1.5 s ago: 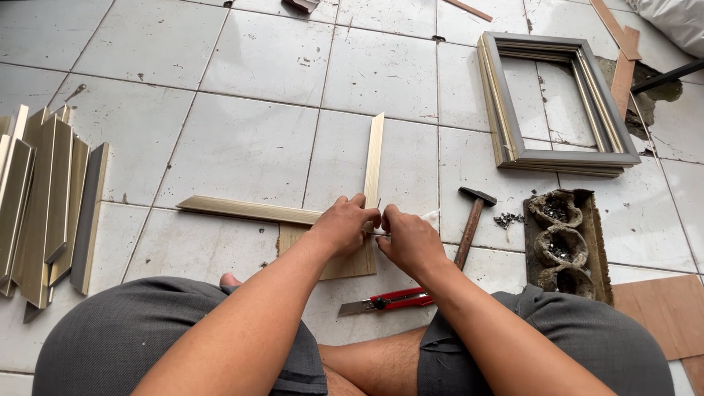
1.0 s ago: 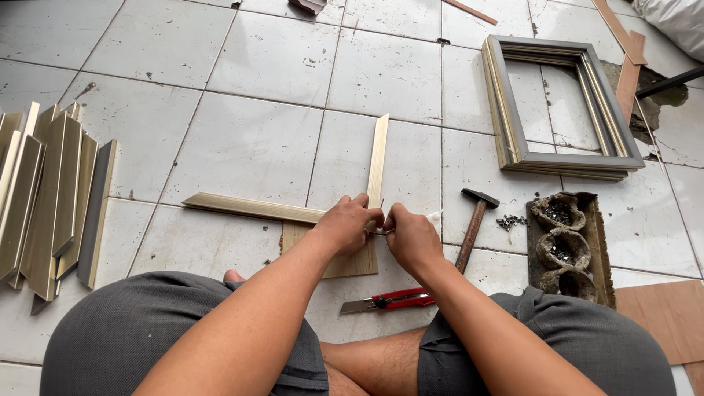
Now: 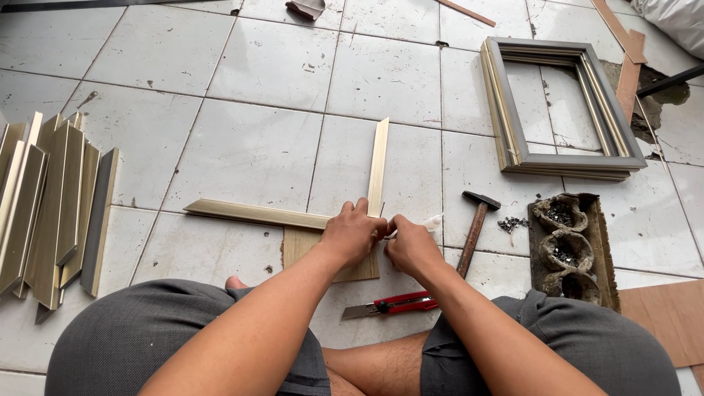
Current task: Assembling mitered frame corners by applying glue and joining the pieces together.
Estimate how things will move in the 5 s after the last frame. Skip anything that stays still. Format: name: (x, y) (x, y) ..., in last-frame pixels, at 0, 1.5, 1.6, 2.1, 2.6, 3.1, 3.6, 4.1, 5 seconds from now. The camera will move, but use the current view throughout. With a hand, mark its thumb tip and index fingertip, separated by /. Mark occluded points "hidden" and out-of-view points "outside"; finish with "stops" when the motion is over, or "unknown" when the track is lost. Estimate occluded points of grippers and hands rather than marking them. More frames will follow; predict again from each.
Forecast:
L-shaped gold frame corner: (308, 221) (318, 202) (332, 177) (362, 135) (351, 119) (363, 106) (361, 110) (371, 126) (384, 129)
left hand: (374, 234)/(378, 237) (353, 198)/(336, 211) (360, 192)/(343, 193) (388, 175)/(379, 160) (383, 167)/(374, 148) (388, 198)/(387, 117) (397, 201)/(393, 170) (372, 217)/(383, 186) (373, 213)/(386, 192)
right hand: (397, 243)/(390, 238) (404, 191)/(388, 203) (412, 187)/(398, 197) (446, 188)/(433, 194) (433, 188)/(426, 188) (418, 195)/(415, 184) (400, 206)/(401, 189) (484, 207)/(475, 184) (429, 230)/(424, 227)

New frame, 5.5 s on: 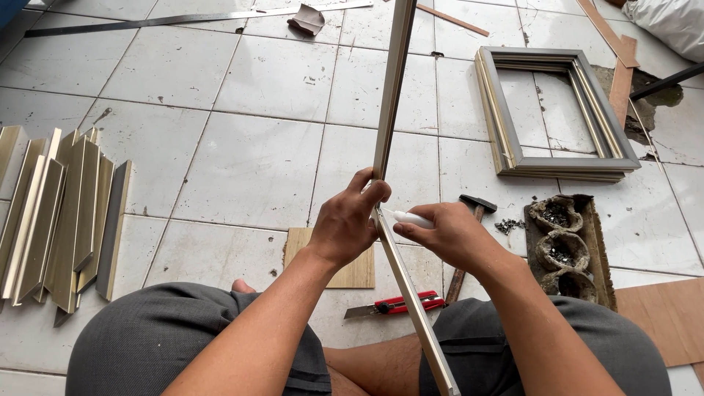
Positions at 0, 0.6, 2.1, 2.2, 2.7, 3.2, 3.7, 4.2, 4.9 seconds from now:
L-shaped gold frame corner: (384, 137) (385, 137) (377, 135) (377, 135) (377, 134) (361, 132) (320, 150) stops
small white glue bottle: (412, 220) (410, 214) (420, 199) (420, 196) (422, 194) (422, 189) (431, 196) stops
left hand: (367, 218)/(381, 200) (370, 218)/(384, 201) (366, 216)/(379, 197) (365, 216)/(378, 197) (365, 219)/(377, 198) (371, 212)/(376, 186) (396, 208)/(374, 180) stops
right hand: (401, 229)/(403, 226) (393, 224)/(401, 228) (413, 204)/(414, 204) (414, 203)/(416, 200) (418, 204)/(420, 196) (415, 195)/(413, 195) (418, 200)/(417, 202) (417, 200)/(421, 207) (420, 199)/(422, 209)

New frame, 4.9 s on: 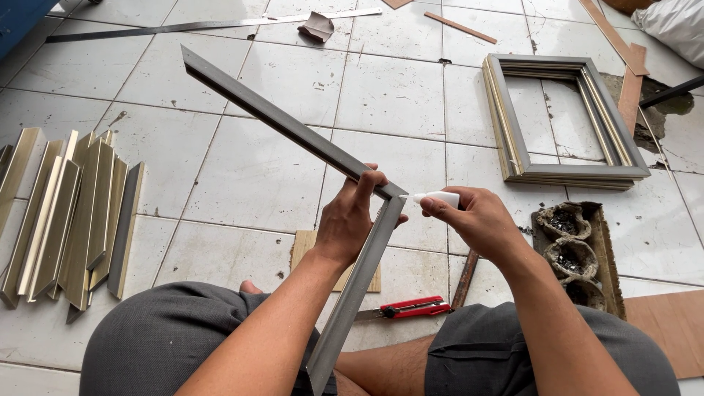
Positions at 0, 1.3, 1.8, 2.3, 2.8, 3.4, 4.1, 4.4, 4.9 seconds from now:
L-shaped gold frame corner: (329, 153) (330, 153) (331, 153) (331, 153) (331, 158) (330, 159) (369, 135) (364, 152) (343, 153)
small white glue bottle: (438, 199) (442, 199) (442, 198) (447, 192) (436, 206) (431, 233) stops
left hand: (404, 214)/(382, 185) (403, 213)/(382, 185) (402, 214)/(382, 185) (404, 213)/(382, 185) (400, 210)/(377, 184) (398, 209)/(372, 185) (410, 196)/(384, 165) (382, 174)/(378, 174) (366, 169)/(362, 173)
right hand: (426, 202)/(429, 212) (429, 200)/(432, 212) (429, 200)/(432, 211) (435, 191)/(435, 204) (432, 217)/(433, 204) (452, 234)/(443, 214) (443, 168)/(427, 178) (453, 167)/(431, 177) (437, 182)/(415, 174)

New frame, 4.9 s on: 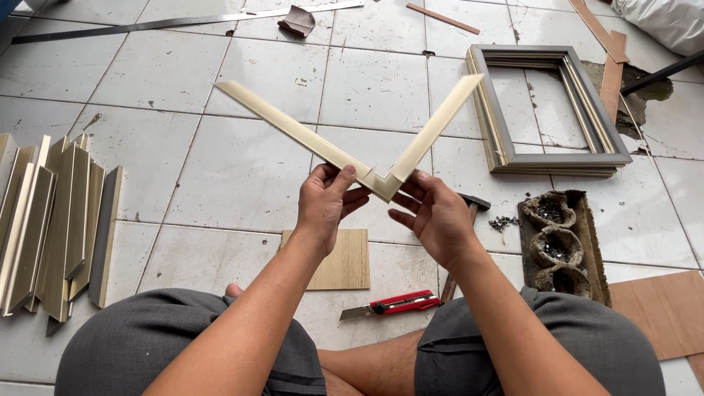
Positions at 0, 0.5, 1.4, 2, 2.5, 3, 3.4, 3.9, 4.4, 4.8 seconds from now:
L-shaped gold frame corner: (328, 152) (313, 176) (299, 185) stops
small square wooden board: (327, 260) (327, 260) (324, 260) (318, 274) (330, 266) (331, 267) (328, 270) (320, 278) stops
long gold mitered frame strip: hidden hidden hidden hidden (45, 203) (46, 175) (66, 147) (402, 124) (410, 193) (383, 190)
short gold mitered frame strip: hidden hidden hidden hidden hidden hidden (106, 175) (384, 165) (491, 199) (455, 201)
left hand: (352, 167)/(348, 172) (336, 187)/(333, 191) (342, 259)/(344, 233) (190, 193)/(189, 205) (74, 280)/(47, 267) (95, 233)/(43, 240) (110, 223)/(87, 211) (359, 222)/(341, 207) (339, 224)/(322, 213) (356, 214)/(348, 201)
right hand: (423, 179)/(401, 171) (375, 217)/(369, 213) (371, 233)/(373, 222) (363, 245)/(361, 241) (373, 247)/(373, 252) (376, 249)/(373, 255) (371, 251)/(370, 256) (403, 193)/(377, 188) (478, 186)/(481, 190) (438, 189)/(453, 193)

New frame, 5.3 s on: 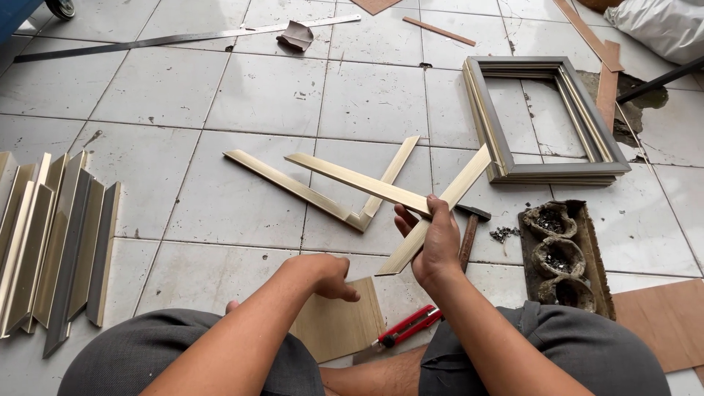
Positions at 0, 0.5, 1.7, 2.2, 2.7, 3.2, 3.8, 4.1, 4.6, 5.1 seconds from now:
long gold mitered frame strip: (368, 185) (312, 214) (300, 216) stops
short gold mitered frame strip: (437, 210) (400, 229) (391, 236) stops
left hand: (356, 294)/(340, 272) (353, 245)/(352, 238) (378, 234)/(377, 238) (375, 240)/(377, 240) (376, 235)/(378, 240) (375, 242)/(382, 238) (379, 232)/(385, 232) (377, 236)/(384, 230) (376, 237)/(377, 236) (374, 237)/(378, 230)
right hand: (431, 196)/(427, 198) (390, 214)/(391, 218) (394, 205)/(384, 227) (387, 208)/(384, 227) (390, 212)/(381, 227) (393, 213)/(389, 227) (392, 211)/(383, 225) (391, 210)/(386, 226) (390, 210)/(382, 224) (388, 209)/(380, 223)

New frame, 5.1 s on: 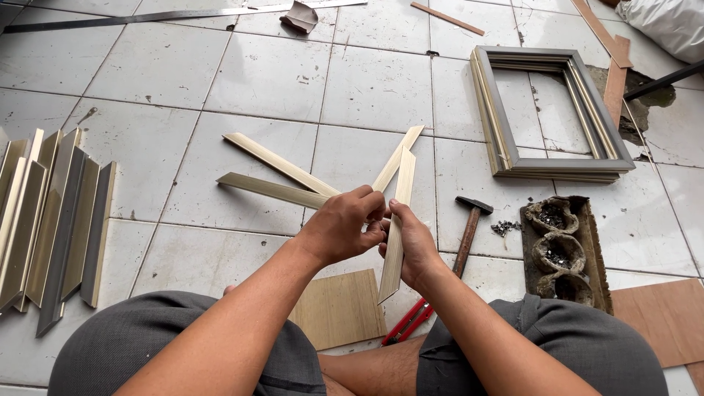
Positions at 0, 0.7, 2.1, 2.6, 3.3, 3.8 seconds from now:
short gold mitered frame strip: (397, 225) (398, 226) (410, 220) (392, 232) (391, 197) (324, 160)
left hand: (375, 226)/(379, 219) (380, 219)/(380, 220) (352, 208)/(367, 218) (321, 228)/(328, 236) (335, 199)/(338, 183) (355, 167)/(344, 179)
right hand: (390, 199)/(381, 212) (393, 200)/(385, 214) (386, 210)/(398, 210) (379, 226)/(380, 221) (425, 184)/(421, 192) (378, 197)/(372, 201)

